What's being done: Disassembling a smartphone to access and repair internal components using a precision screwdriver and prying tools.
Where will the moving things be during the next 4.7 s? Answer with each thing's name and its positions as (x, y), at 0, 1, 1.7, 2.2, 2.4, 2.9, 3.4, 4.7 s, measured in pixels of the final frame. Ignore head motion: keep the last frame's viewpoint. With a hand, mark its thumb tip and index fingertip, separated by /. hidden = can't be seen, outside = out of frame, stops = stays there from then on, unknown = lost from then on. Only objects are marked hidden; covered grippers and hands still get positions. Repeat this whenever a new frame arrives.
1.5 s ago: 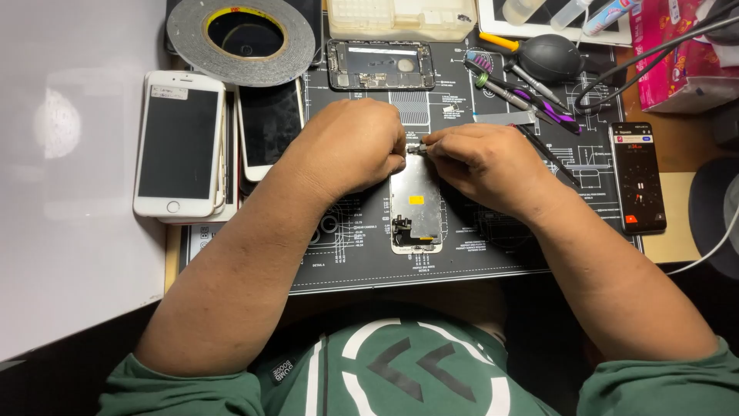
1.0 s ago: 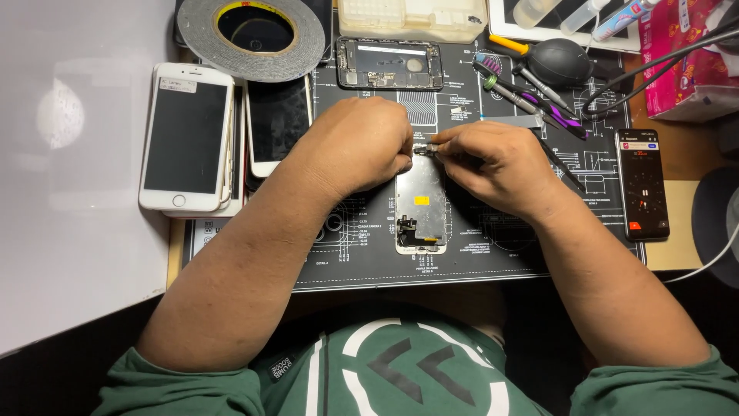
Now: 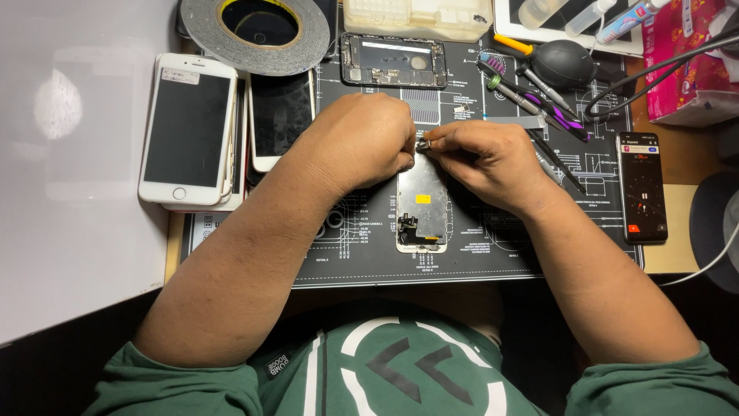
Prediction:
right hand: (435, 152)/(431, 152) (435, 153)/(430, 148) (447, 171)/(436, 161) (447, 185)/(447, 189) (476, 177)/(471, 171) (478, 155)/(455, 142) (440, 157)/(433, 144) (436, 169)/(435, 156)

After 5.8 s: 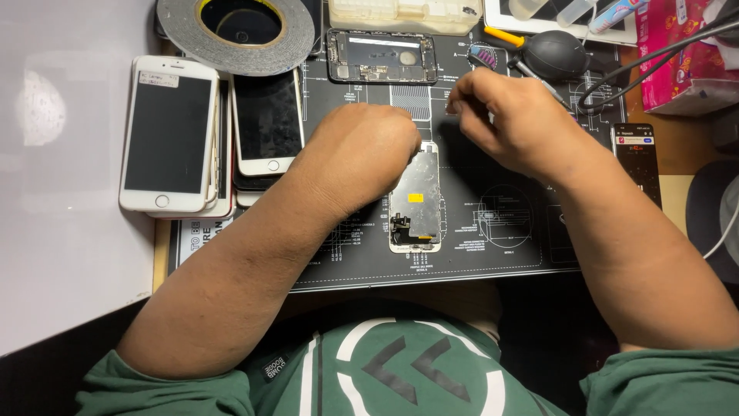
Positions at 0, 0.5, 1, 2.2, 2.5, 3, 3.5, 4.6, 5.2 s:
small metal bracket: (450, 109) (445, 137) (443, 131) (426, 142) (423, 145) hidden hidden (415, 145) (413, 147)
left hand: (373, 154)/(380, 163) (391, 148)/(390, 166) (398, 159)/(387, 165) (391, 163)/(383, 167) (396, 168)/(388, 168) (396, 170)/(390, 170) (399, 171)/(392, 168) (403, 164)/(401, 166) (398, 170)/(393, 166)
right hand: (459, 112)/(458, 102) (451, 129)/(444, 140) (453, 132)/(438, 127) (427, 160)/(425, 150) (434, 151)/(435, 142) (431, 155)/(440, 159) (430, 162)/(440, 159) (433, 160)/(425, 152) (429, 150)/(418, 153)

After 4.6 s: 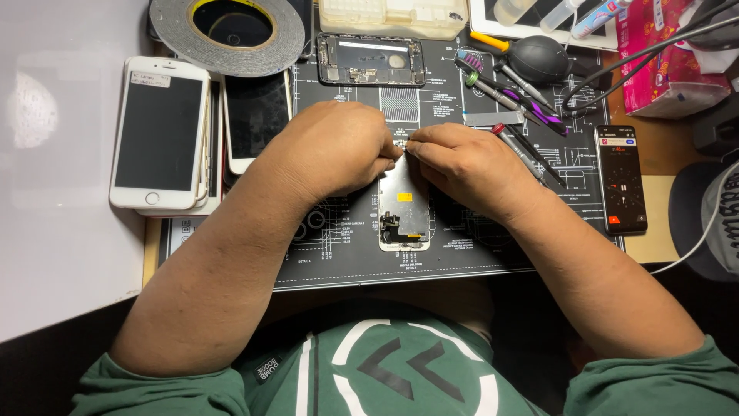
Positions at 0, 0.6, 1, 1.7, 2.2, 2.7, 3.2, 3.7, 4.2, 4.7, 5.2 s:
left hand: (390, 163)/(389, 166) (386, 169)/(381, 166) (384, 168)/(379, 169) (381, 170)/(375, 171) (384, 169)/(378, 168) (384, 169)/(378, 169) (384, 170)/(378, 170) (380, 170)/(376, 171) (382, 164)/(374, 167) (382, 167)/(372, 168) (382, 154)/(369, 164)
right hand: (421, 160)/(412, 152) (416, 150)/(405, 153) (419, 146)/(409, 143) (419, 154)/(410, 147) (420, 153)/(410, 146) (421, 155)/(419, 146) (422, 159)/(422, 149) (418, 156)/(420, 145) (419, 152)/(422, 146) (421, 153)/(423, 147) (413, 159)/(427, 155)

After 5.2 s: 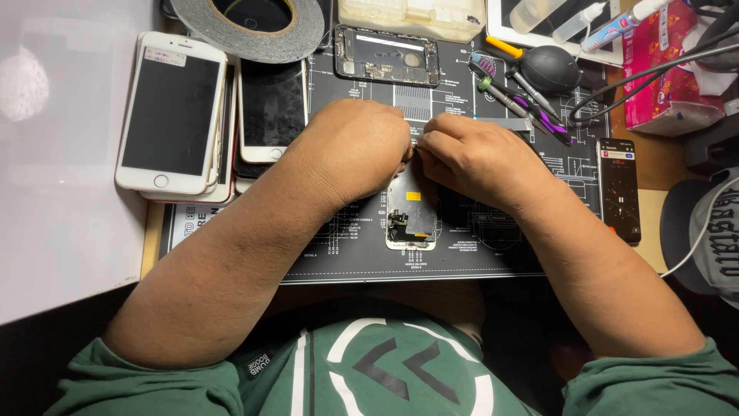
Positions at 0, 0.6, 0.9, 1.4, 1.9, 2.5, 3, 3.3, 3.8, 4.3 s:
left hand: (397, 150)/(383, 160) (398, 160)/(383, 168) (398, 161)/(383, 165) (399, 161)/(384, 163) (397, 158)/(385, 162) (396, 151)/(383, 161) (394, 155)/(383, 160) (392, 158)/(384, 159) (393, 159)/(383, 161) (418, 148)/(403, 143)
right hand: (425, 158)/(441, 155) (441, 152)/(439, 137) (435, 152)/(436, 142) (439, 150)/(445, 141) (443, 137)/(437, 133) (430, 144)/(421, 143) (431, 145)/(423, 141) (431, 147)/(423, 146) (432, 151)/(425, 154) (437, 156)/(425, 152)

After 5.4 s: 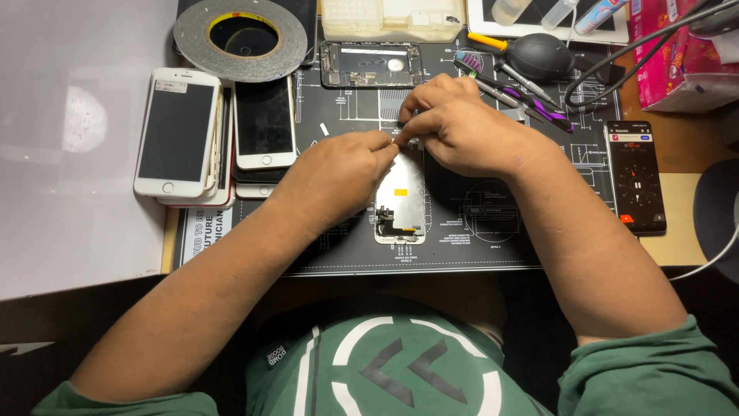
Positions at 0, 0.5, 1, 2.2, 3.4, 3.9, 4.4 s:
red-capped precision screwdriver: hidden hidden hidden (518, 149) (525, 84) (518, 88) (484, 120)
left hand: (387, 164)/(373, 169) (381, 163)/(376, 162) (374, 159)/(371, 168) (385, 150)/(381, 164) (377, 156)/(370, 170) (376, 159)/(370, 169) (383, 156)/(388, 154)
right hand: (424, 133)/(397, 147) (423, 140)/(394, 144) (452, 126)/(419, 117) (508, 169)/(507, 156) (490, 92)/(498, 87) (484, 95)/(494, 91) (447, 114)/(454, 125)

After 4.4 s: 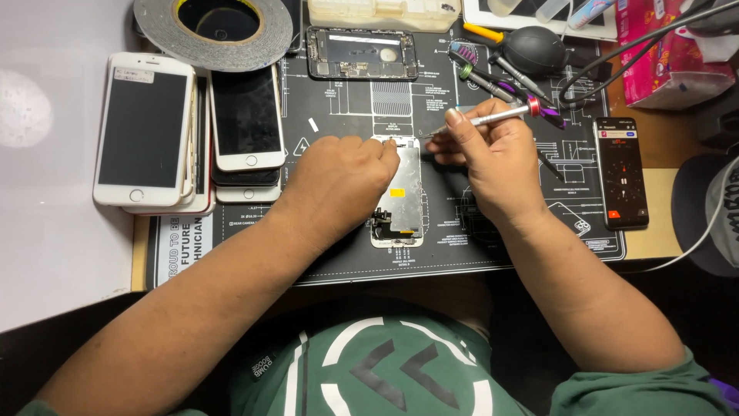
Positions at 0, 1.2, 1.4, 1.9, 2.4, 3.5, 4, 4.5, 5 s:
red-capped precision screwdriver: (487, 118) (472, 120) (470, 121) (470, 125) (467, 127) (426, 111) (426, 116) (426, 109) (423, 107)
left hand: (379, 155)/(383, 152) (382, 167)/(389, 146) (381, 167)/(388, 146) (381, 166)/(387, 146) (383, 166)/(387, 147) (380, 162)/(388, 154) (374, 171)/(393, 142) stops
right hand: (449, 111)/(455, 122) (430, 115)/(440, 123) (429, 117)/(438, 125) (431, 121)/(440, 126) (427, 123)/(437, 128) (407, 135)/(461, 49) (414, 117)/(430, 80) (419, 103)/(432, 63) (422, 102)/(431, 59)

